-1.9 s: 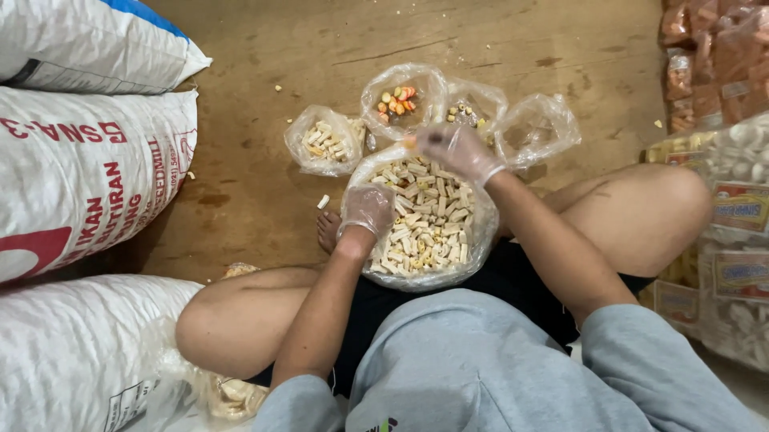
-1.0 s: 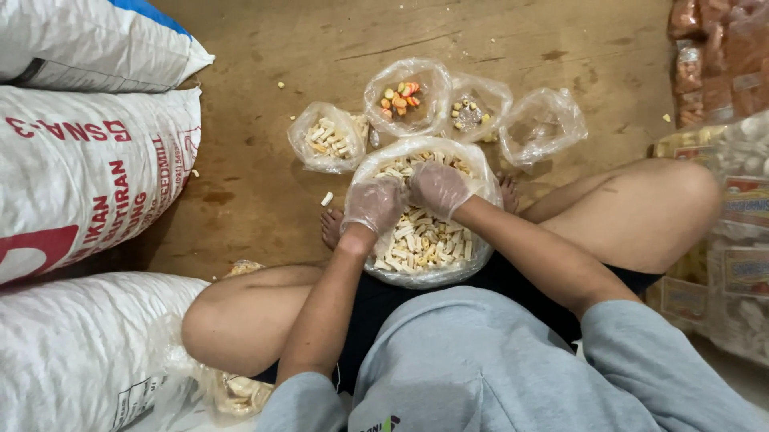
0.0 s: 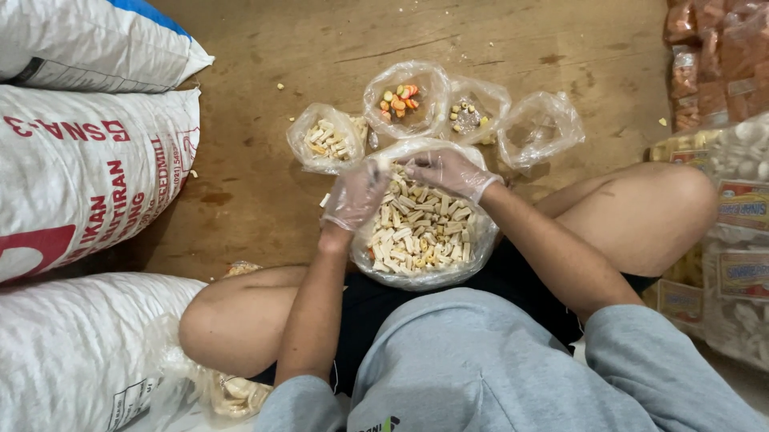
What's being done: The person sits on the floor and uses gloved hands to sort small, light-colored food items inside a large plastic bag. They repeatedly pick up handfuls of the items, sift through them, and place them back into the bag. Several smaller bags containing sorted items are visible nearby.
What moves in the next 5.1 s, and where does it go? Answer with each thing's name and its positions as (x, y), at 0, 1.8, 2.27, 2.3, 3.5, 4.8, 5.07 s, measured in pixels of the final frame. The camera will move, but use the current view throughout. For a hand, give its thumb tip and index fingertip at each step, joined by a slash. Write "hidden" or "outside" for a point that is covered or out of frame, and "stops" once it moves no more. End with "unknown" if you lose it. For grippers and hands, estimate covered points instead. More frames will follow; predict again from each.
left hand: (389, 178)/(380, 183) (353, 158)/(342, 158) (393, 181)/(379, 189) (396, 185)/(381, 191) (358, 165)/(347, 177) (346, 156)/(334, 164) (378, 183)/(369, 189)
right hand: (407, 173)/(402, 164) (417, 183)/(398, 176) (411, 197)/(417, 182) (410, 194)/(417, 181) (392, 200)/(395, 194) (391, 203)/(396, 198) (388, 204)/(398, 202)

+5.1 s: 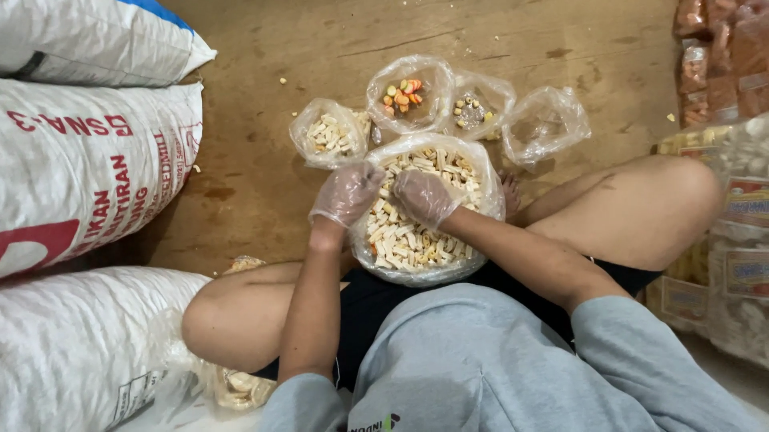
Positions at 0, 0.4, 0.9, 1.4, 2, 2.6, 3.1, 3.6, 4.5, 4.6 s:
pale cracker stick: hidden (391, 181) (342, 136) hidden hidden hidden hidden hidden hidden hidden
left hand: (383, 180)/(373, 186) (395, 187)/(379, 187) (358, 147)/(345, 146) (372, 162)/(359, 173) (387, 189)/(387, 196) (407, 184)/(403, 187) (355, 171)/(343, 181) (331, 147)/(307, 149) (404, 218)/(400, 213) (407, 213)/(400, 203)
right hand: (392, 200)/(402, 199) (396, 191)/(400, 185) (412, 178)/(411, 170) (414, 183)/(406, 172) (402, 176)/(410, 175) (404, 170)/(408, 155) (410, 165)/(411, 152) (408, 190)/(407, 173) (426, 188)/(435, 177) (414, 194)/(417, 181)

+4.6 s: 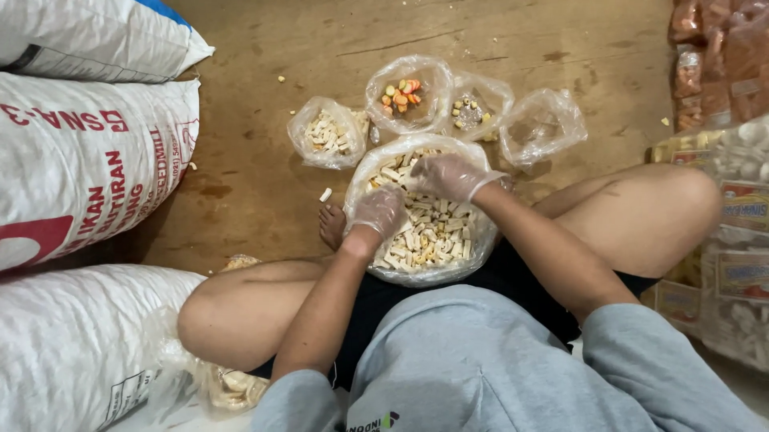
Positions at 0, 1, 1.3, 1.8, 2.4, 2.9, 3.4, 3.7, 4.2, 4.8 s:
pale cracker stick: hidden hidden hidden (395, 177) (359, 146) hidden hidden hidden hidden hidden
pale cracker stick: hidden hidden hidden hidden hidden hidden hidden (400, 163) (337, 140) hidden
left hand: (405, 214)/(398, 204) (358, 144)/(346, 141) (346, 144)/(338, 137) (404, 186)/(395, 176) (353, 154)/(354, 157) (389, 168)/(385, 169) (415, 200)/(417, 192) (409, 181)/(401, 173) (370, 154)/(352, 141) (406, 187)/(400, 179)
right hand: (412, 195)/(415, 182) (415, 171)/(411, 157) (414, 181)/(412, 168) (411, 188)/(418, 184) (410, 175)/(408, 155) (425, 200)/(435, 187) (416, 198)/(416, 189) (410, 162)/(412, 155) (408, 181)/(409, 174) (402, 195)/(406, 179)

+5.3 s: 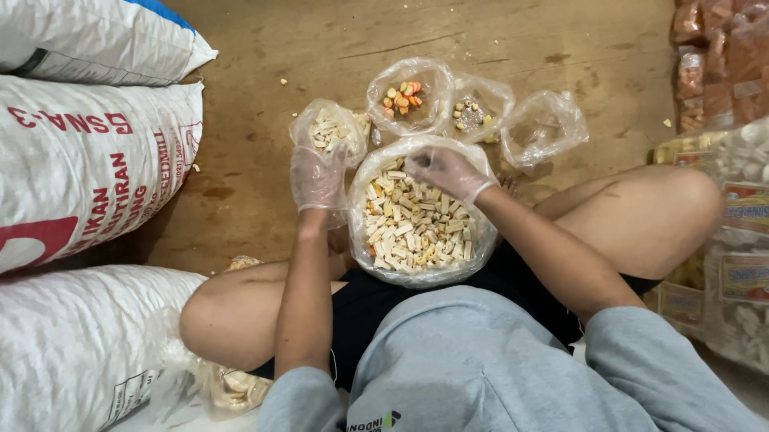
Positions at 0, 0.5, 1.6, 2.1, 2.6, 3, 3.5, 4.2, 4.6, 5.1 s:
left hand: (355, 141)/(313, 121) (403, 185)/(396, 181) (375, 156)/(369, 164) (418, 181)/(408, 179) (405, 175)/(400, 162) (339, 138)/(313, 123) (402, 191)/(397, 196) (405, 187)/(393, 180) (386, 161)/(381, 156) (382, 159)/(374, 147)
right hand: (407, 176)/(408, 165) (407, 203)/(413, 202) (423, 182)/(425, 193) (405, 197)/(412, 190) (405, 180)/(409, 176) (412, 153)/(414, 155) (392, 187)/(392, 182) (402, 191)/(402, 184) (407, 166)/(404, 158) (416, 185)/(419, 181)

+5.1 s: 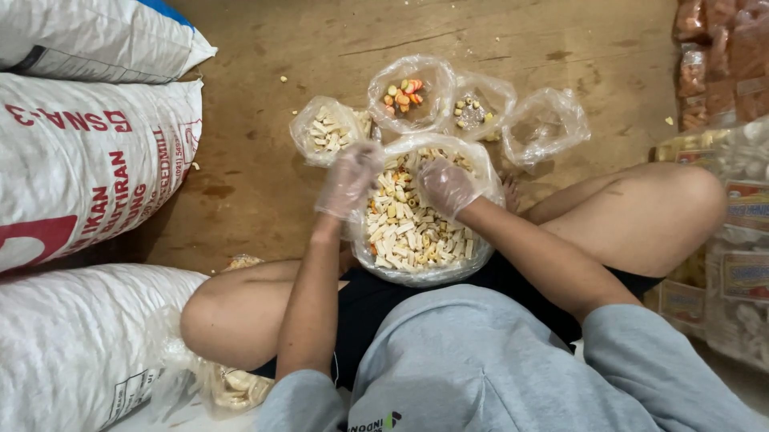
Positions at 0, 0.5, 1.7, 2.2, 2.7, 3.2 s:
pale cracker stick: hidden hidden (404, 181) (393, 167) hidden hidden
left hand: (383, 160)/(374, 148) (404, 179)/(396, 171) (415, 190)/(409, 179) (386, 170)/(382, 159) (362, 155)/(355, 140) (404, 182)/(400, 178)
right hand: (417, 185)/(419, 182) (406, 185)/(407, 181) (404, 198)/(409, 193) (404, 179)/(406, 172) (425, 194)/(433, 181) (421, 192)/(428, 192)

